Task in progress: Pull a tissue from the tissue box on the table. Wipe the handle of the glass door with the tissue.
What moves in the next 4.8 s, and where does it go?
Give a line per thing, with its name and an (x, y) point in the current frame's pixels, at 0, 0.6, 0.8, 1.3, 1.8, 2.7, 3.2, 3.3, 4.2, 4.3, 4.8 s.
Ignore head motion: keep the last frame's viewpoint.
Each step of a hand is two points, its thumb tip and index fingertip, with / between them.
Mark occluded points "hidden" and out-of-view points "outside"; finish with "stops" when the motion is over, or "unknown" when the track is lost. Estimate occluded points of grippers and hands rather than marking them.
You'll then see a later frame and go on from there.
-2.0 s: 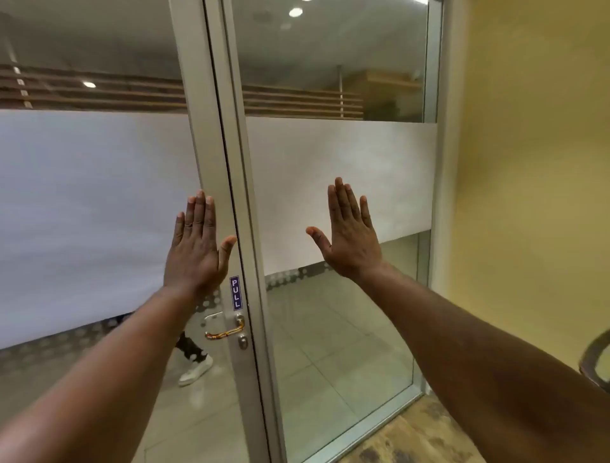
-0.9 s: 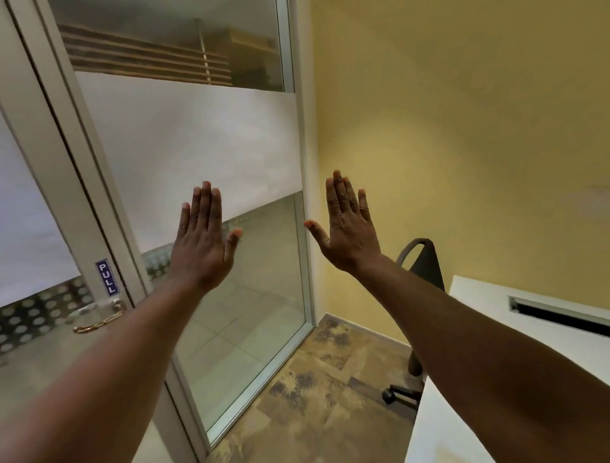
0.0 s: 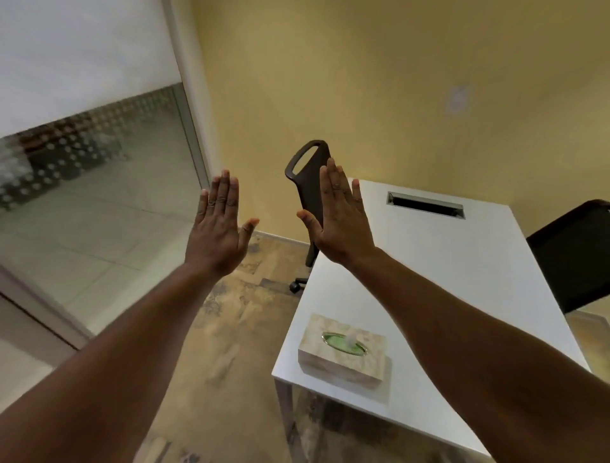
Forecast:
white tissue: (350, 341) (350, 341) (350, 341) (350, 341) (353, 339) (326, 259) (217, 223) (191, 224) outside outside outside
left hand: (253, 218)/(231, 180) (326, 308)/(315, 275) (336, 328)/(326, 297) (345, 342)/(344, 336) (344, 336)/(344, 336) (315, 245)/(314, 246) (181, 203)/(185, 201) (151, 200)/(155, 197) outside outside outside
right hand: (302, 211)/(327, 169) (352, 299)/(367, 271) (358, 327)/(373, 301) (361, 343)/(360, 332) (364, 339)/(362, 336) (337, 237)/(336, 231) (230, 197)/(225, 189) (203, 197)/(197, 192) outside outside outside

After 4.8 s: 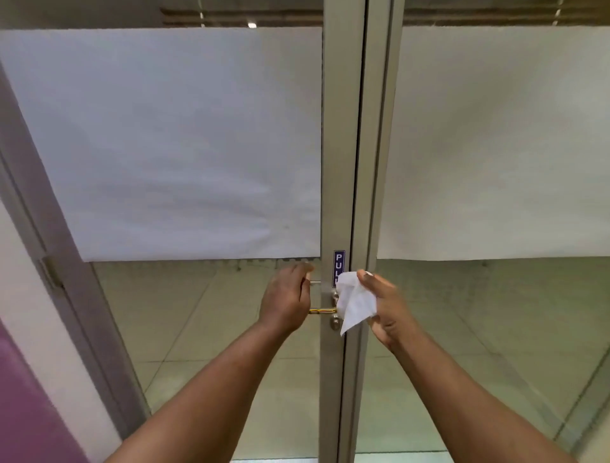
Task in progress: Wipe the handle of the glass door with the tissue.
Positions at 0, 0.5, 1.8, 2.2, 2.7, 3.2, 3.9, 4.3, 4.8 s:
white tissue: (355, 301) (351, 305) (332, 298) (334, 306) (319, 306) (300, 302) (304, 296) (326, 271) (330, 267)
left hand: (305, 275)/(311, 266) (297, 261)/(298, 236) (309, 246)/(312, 225) (310, 246)/(312, 225) (310, 247)/(313, 225) (309, 246)/(312, 225) (308, 247)/(311, 226) (314, 265)/(316, 255) (318, 277)/(319, 273)
right hand: (357, 274)/(347, 279) (362, 292)/(354, 290) (338, 298)/(335, 297) (345, 313)/(337, 308) (324, 315)/(323, 310) (300, 306)/(308, 311) (306, 284)/(312, 298) (325, 272)/(325, 275) (333, 274)/(325, 277)

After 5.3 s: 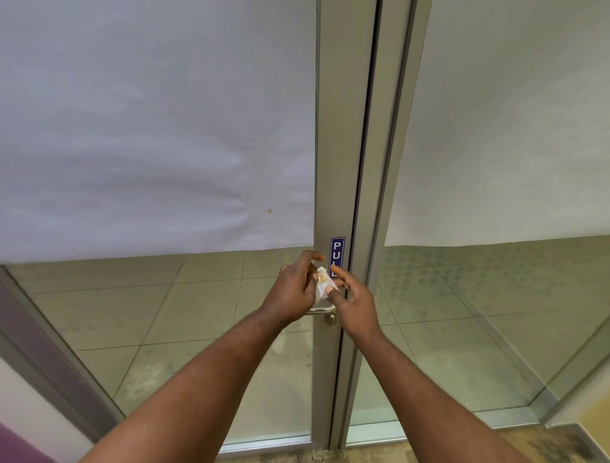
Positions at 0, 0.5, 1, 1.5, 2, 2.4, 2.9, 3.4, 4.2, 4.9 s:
white tissue: (324, 285) (346, 286) (343, 296) (334, 292) (331, 292) (338, 295) (336, 306) (340, 309) (326, 314) (292, 318)
left hand: (315, 276)/(323, 258) (297, 271)/(308, 245) (288, 227)/(299, 197) (291, 223)/(298, 195) stops
right hand: (330, 289)/(330, 268) (347, 291)/(350, 284) (341, 301)/(341, 293) (336, 296)/(334, 293) (330, 296)/(330, 293) (339, 298)/(336, 295) (336, 305)/(331, 300) (341, 305)/(336, 306) (328, 316)/(325, 313) (296, 317)/(293, 310)

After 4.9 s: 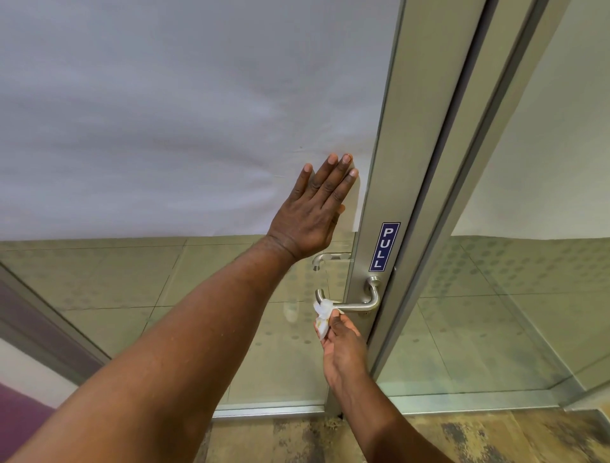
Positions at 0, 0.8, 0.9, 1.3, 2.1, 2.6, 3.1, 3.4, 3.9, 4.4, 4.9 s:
white tissue: (324, 316) (317, 313) (327, 310) (341, 300) (346, 300) (359, 285) (320, 299) (313, 288) (312, 295) (360, 299) (374, 291)
left hand: (336, 201)/(347, 164) (332, 250)/(339, 227) (330, 272)/(330, 256) (327, 289)/(332, 296) (338, 294)/(340, 292) (309, 238)/(310, 217) (305, 194)/(310, 155) stops
right hand: (330, 314)/(325, 306) (315, 306)/(316, 299) (323, 297)/(322, 294) (352, 294)/(343, 300) (356, 294)/(354, 295) (358, 287)/(359, 279) (320, 313)/(315, 299) (318, 295)/(310, 288) (322, 307)/(312, 303) (369, 313)/(362, 299) (385, 310)/(376, 289)

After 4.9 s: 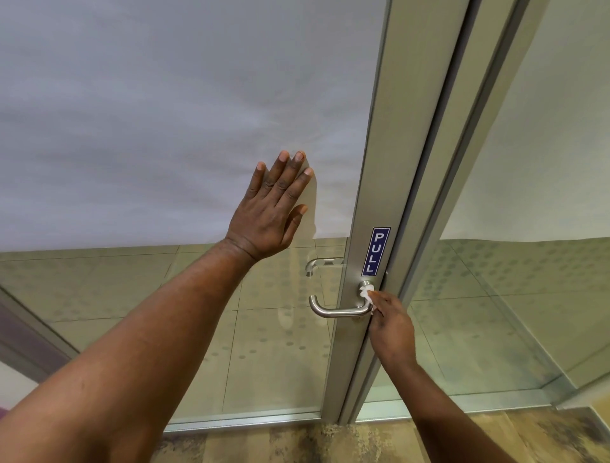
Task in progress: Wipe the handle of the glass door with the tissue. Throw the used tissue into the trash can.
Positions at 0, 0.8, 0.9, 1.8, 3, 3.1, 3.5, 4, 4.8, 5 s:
white tissue: (367, 295) (372, 297) (372, 294) (369, 302) (371, 310) (371, 303) (323, 291) (210, 326) outside outside
left hand: (298, 199)/(300, 160) (298, 199)/(300, 160) (298, 199)/(300, 160) (298, 199)/(300, 160) (274, 274)/(278, 233) (277, 286)/(280, 244) (316, 316)/(313, 273) (203, 334)/(203, 297) outside outside
right hand: (378, 314)/(369, 293) (369, 312)/(373, 297) (372, 308)/(375, 295) (370, 313)/(370, 301) (367, 314)/(370, 312) (366, 308)/(368, 305) (328, 295)/(329, 287) (213, 343)/(207, 306) outside outside

